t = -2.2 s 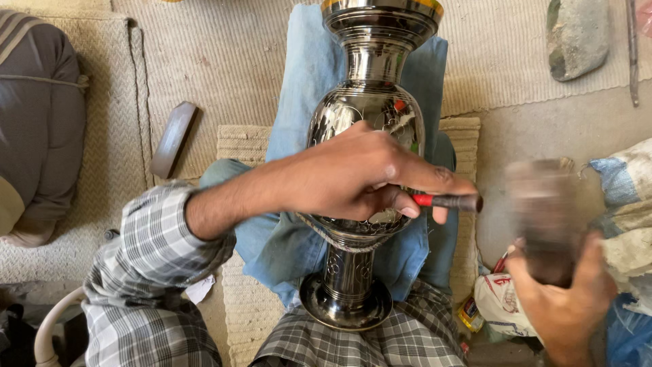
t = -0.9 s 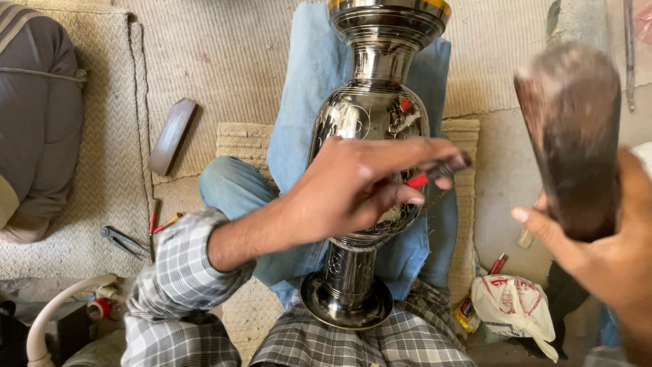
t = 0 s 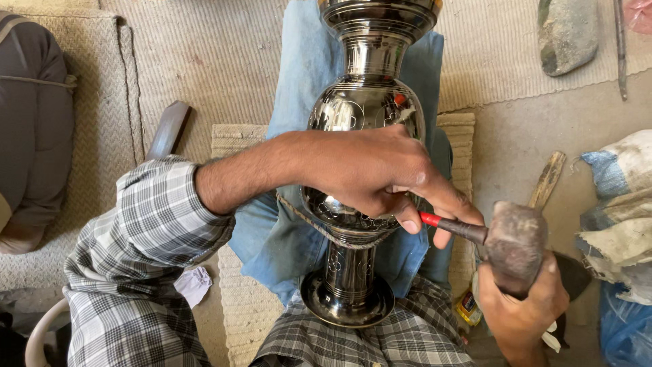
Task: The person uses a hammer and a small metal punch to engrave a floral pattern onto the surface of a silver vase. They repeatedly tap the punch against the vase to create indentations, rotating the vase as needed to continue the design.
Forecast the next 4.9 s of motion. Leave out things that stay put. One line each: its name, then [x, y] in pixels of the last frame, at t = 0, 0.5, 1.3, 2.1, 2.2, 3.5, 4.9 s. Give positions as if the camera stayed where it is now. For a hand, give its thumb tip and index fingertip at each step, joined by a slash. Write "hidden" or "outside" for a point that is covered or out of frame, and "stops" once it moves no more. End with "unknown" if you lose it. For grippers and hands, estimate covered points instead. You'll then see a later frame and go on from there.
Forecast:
small metal punch with red grip: [451, 226] [447, 245] [444, 195] [354, 165] [355, 163] [444, 181] [442, 208]
dark wooden mallet stick: [514, 248] [577, 327] [565, 197] [573, 37] [479, 77] [569, 193] [557, 207]
left hand: [415, 230]/[487, 226] [413, 246]/[487, 259] [407, 201]/[472, 177] [369, 181]/[352, 138] [369, 181]/[353, 138] [416, 208]/[457, 159] [394, 212]/[463, 190]
right hand: [490, 263]/[530, 249] [508, 272]/[540, 278] [532, 229]/[568, 199] [570, 117]/[522, 60] [560, 125]/[506, 71] [534, 226]/[599, 195] [538, 238]/[614, 200]

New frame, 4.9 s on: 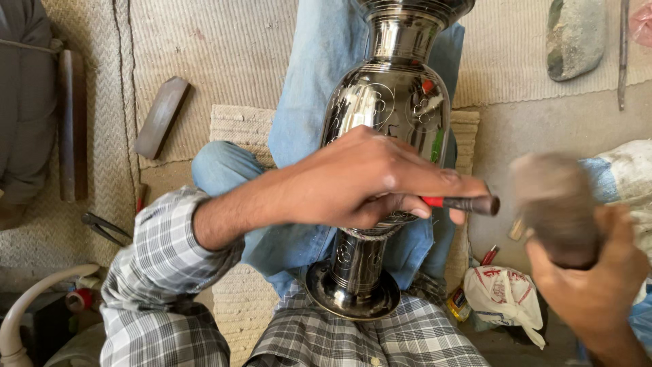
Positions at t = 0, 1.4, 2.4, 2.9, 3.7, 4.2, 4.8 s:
small metal punch with red grip: [458, 204] [364, 174] [460, 188] [467, 216] [445, 186] [385, 176] [347, 174]
dark wooden mallet stick: [558, 209] [475, 118] [616, 172] [564, 226] [632, 222] [524, 112] [451, 132]
left hand: [407, 206]/[483, 186] [384, 181]/[367, 147] [439, 205]/[490, 164] [436, 222]/[505, 207] [415, 201]/[457, 167] [390, 184]/[396, 158] [369, 187]/[348, 165]
right hand: [537, 239]/[616, 205] [586, 164]/[527, 102] [547, 221]/[575, 195] [532, 256]/[602, 233] [576, 226]/[593, 229] [591, 157]/[583, 129] [583, 146]/[490, 108]

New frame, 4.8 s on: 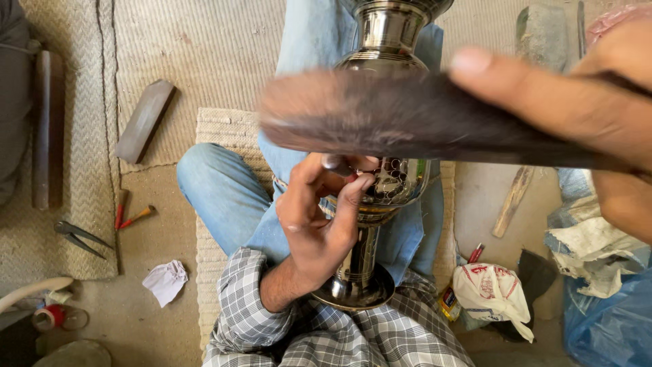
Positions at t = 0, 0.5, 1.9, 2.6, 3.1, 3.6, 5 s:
small metal punch with red grip: [338, 166] [342, 159] [442, 196] [403, 171] hidden hidden [423, 187]
dark wooden mallet stick: [438, 120] [452, 117] [528, 189] [557, 128] [470, 156] [433, 214] [613, 195]
left hand: [360, 179]/[339, 156] [359, 163]/[327, 135] [428, 206]/[484, 176] [389, 177]/[405, 152] [360, 184]/[357, 176] [350, 203]/[303, 184] [394, 199]/[425, 172]
right hand: [559, 130]/[474, 93] [594, 112]/[497, 82] [533, 211]/[551, 210] [562, 184]/[569, 155] [551, 164]/[542, 125] [544, 178]/[514, 137] [558, 202]/[575, 191]

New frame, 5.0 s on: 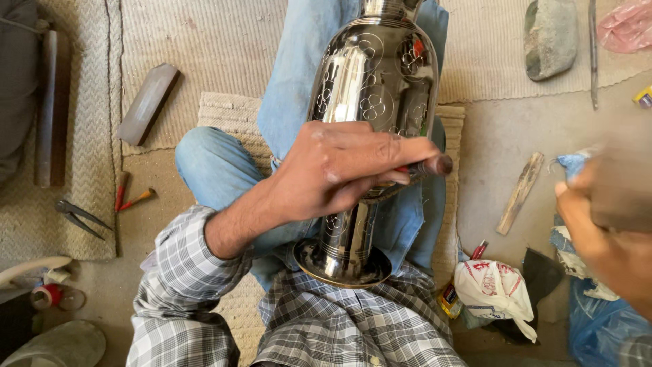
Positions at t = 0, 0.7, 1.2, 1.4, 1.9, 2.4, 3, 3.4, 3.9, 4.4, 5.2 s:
small metal punch with red grip: [423, 167] [444, 214] [426, 164] [389, 163] hidden hidden [362, 166] [386, 217] [424, 297] [354, 154] [397, 138]
dark wooden mallet stick: [621, 183] [599, 272] [556, 213] [512, 177] [478, 186] [450, 196] [452, 200] [469, 196] [534, 249] [541, 245] [612, 226]
left hand: [392, 181]/[424, 151] [394, 186]/[463, 195] [411, 176]/[447, 150] [383, 170]/[403, 143] [359, 184]/[362, 160] [356, 197]/[340, 178] [371, 213]/[356, 180] [361, 190]/[362, 179] [398, 284]/[408, 274] [351, 127]/[381, 124] [397, 161]/[403, 121]
right hand: [564, 192]/[582, 180] [541, 217]/[565, 231] [515, 213]/[570, 202] [528, 195]/[577, 176] [573, 214]/[533, 172] [525, 212]/[461, 176] [536, 210]/[484, 177] [560, 227]/[517, 171] [422, 232]/[539, 208] [402, 234]/[483, 198] [536, 221]/[650, 178]

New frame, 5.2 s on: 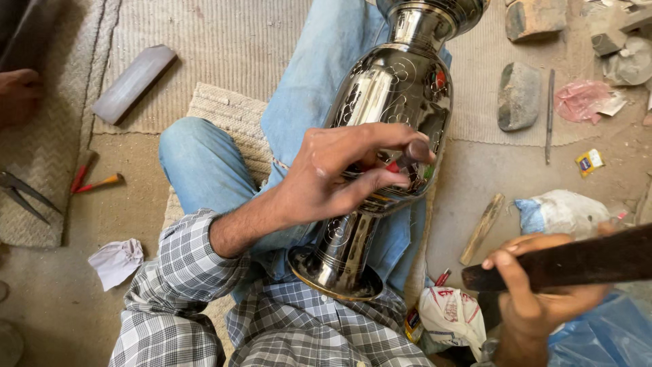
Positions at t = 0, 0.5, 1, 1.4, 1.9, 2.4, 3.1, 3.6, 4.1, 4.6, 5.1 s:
small metal punch with red grip: [406, 159] [421, 166] [437, 181] [455, 192] [457, 218] [448, 237] [443, 238] [440, 235] [466, 211] [458, 220] [466, 218]
dark wooden mallet stick: [570, 265] [633, 267] outside [638, 240] [638, 314] [525, 281] [570, 316] [603, 326] [565, 265] [601, 309] [629, 289]
left hand: [402, 181]/[417, 144] [405, 183]/[429, 146] [415, 189]/[447, 161] [430, 201]/[478, 175] [429, 216]/[485, 211] [424, 234]/[484, 249] [418, 238]/[479, 250] [418, 231]/[469, 232] [432, 221]/[505, 202] [420, 229]/[489, 223] [421, 207]/[491, 201]
right hand: [508, 254]/[601, 226] [583, 255]/[602, 259] [619, 253]/[640, 255] [573, 256]/[613, 259] [561, 265]/[599, 275] [512, 248]/[530, 256] [520, 245]/[544, 256] [517, 258]/[580, 269] [499, 252]/[553, 243] [530, 261]/[570, 262] [549, 253]/[594, 249]

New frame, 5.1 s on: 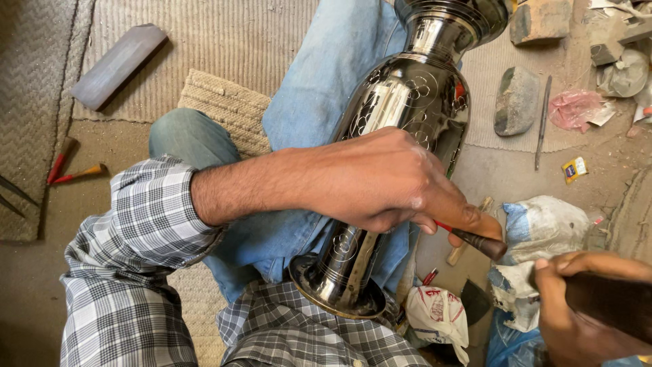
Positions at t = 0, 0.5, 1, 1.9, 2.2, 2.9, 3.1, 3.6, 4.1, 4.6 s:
small metal punch with red grip: [471, 239] [404, 154] [385, 176] [411, 186] [413, 165] [451, 214] [454, 225] [462, 203] [456, 243] [456, 210]
dark wooden mallet stick: [609, 303] [547, 212] [487, 172] [513, 204] [583, 166] [547, 249] [561, 262] [516, 251] [564, 327] [580, 281]
left hand: [425, 222]/[499, 226] [405, 181]/[412, 134] [392, 189]/[391, 160] [403, 189]/[436, 166] [406, 188]/[418, 147] [422, 219]/[474, 202] [421, 227]/[484, 212] [434, 225]/[490, 197] [416, 245]/[494, 247] [407, 208]/[486, 193]
right hand: [536, 264]/[580, 263] [537, 241]/[605, 216] [557, 217]/[574, 164] [553, 252]/[571, 193] [554, 241]/[573, 198] [525, 261]/[552, 244] [518, 268]/[553, 255] [486, 272]/[551, 252] [520, 291]/[539, 300] [531, 267]/[546, 278]

